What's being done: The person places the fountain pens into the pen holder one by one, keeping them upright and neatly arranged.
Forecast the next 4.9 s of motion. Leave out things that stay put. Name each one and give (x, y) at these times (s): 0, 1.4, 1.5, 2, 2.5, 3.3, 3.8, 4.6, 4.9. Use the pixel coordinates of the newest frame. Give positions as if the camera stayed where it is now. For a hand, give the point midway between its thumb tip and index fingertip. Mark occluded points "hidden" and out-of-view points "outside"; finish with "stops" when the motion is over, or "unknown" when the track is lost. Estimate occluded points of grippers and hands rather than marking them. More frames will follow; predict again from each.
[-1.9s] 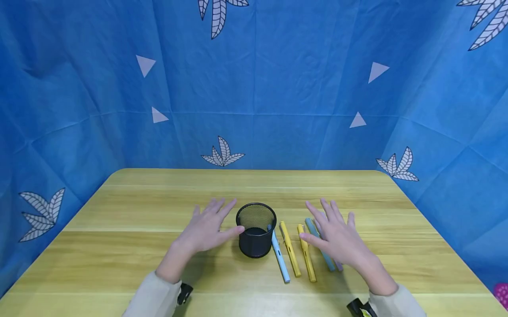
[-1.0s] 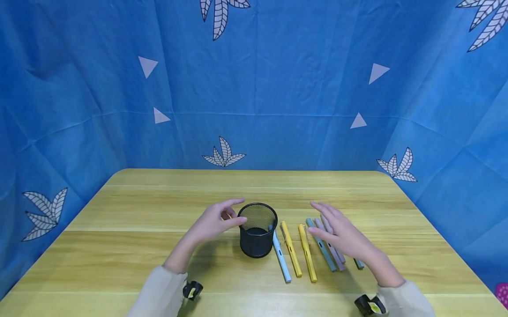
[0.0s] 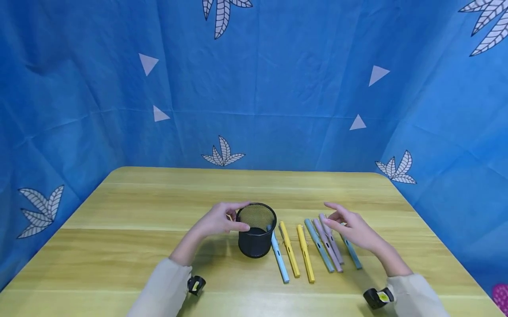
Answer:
gray-blue fountain pen: (349, 243) (349, 243) (349, 243) (349, 243) (349, 243) (351, 242) (356, 241) (348, 227) (343, 221)
right hand: (325, 211) (345, 221) (346, 221) (343, 219) (340, 223) (340, 225) (342, 225) (339, 209) (336, 203)

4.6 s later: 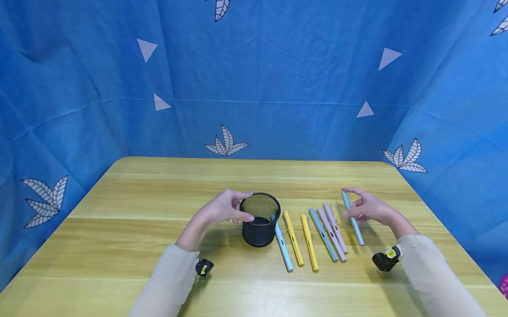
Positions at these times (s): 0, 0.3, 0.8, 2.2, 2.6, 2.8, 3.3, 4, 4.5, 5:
gray-blue fountain pen: (353, 218) (348, 213) (337, 204) (307, 186) (299, 183) (292, 183) (283, 188) (274, 196) (269, 205) (270, 212)
right hand: (344, 200) (341, 194) (332, 190) (312, 170) (305, 168) (299, 168) (289, 171) (279, 177) (274, 183) (272, 189)

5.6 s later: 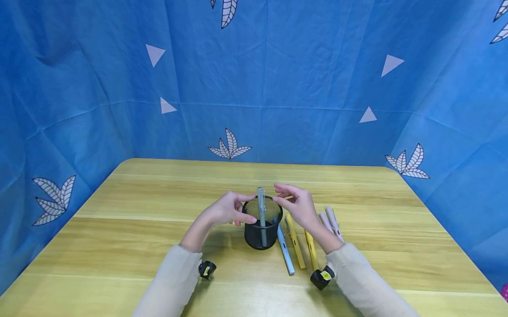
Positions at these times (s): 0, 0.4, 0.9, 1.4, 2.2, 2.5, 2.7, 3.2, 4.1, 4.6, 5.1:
right hand: (276, 191) (278, 192) (287, 194) (298, 198) (316, 201) (322, 203) (327, 204) (335, 210) (336, 211) (330, 213) (331, 215)

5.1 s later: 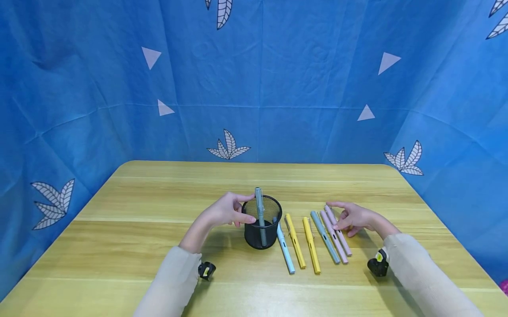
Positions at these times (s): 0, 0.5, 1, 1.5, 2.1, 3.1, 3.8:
lavender fountain pen: (338, 231) (342, 233) (342, 231) (346, 231) (345, 228) (332, 207) (319, 198)
right hand: (330, 214) (332, 216) (333, 215) (337, 215) (339, 210) (330, 188) (323, 179)

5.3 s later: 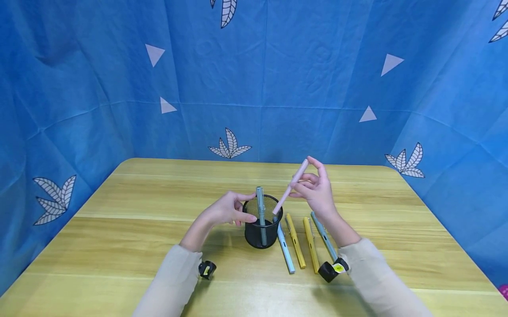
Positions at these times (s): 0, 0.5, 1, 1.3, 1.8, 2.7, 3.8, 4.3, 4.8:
lavender fountain pen: (291, 187) (279, 193) (275, 199) (272, 205) (271, 211) (266, 216) stops
right hand: (300, 170) (287, 175) (279, 184) (275, 189) (273, 194) (273, 201) (290, 205) (304, 207) (316, 209)

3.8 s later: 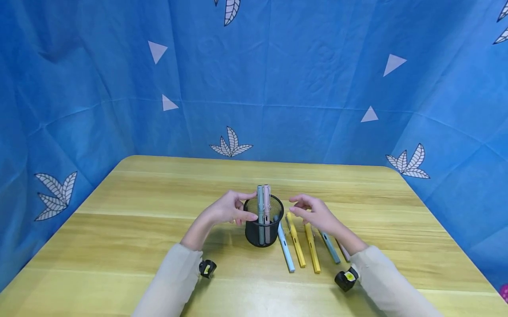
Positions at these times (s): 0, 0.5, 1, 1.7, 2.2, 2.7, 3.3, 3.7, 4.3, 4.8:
lavender fountain pen: (337, 236) (337, 236) (337, 236) (337, 236) (337, 236) (337, 236) (341, 235) (341, 235) (341, 230) (337, 220)
right hand: (291, 205) (305, 206) (317, 208) (327, 211) (331, 214) (330, 219) (331, 221) (331, 221) (334, 215) (333, 208)

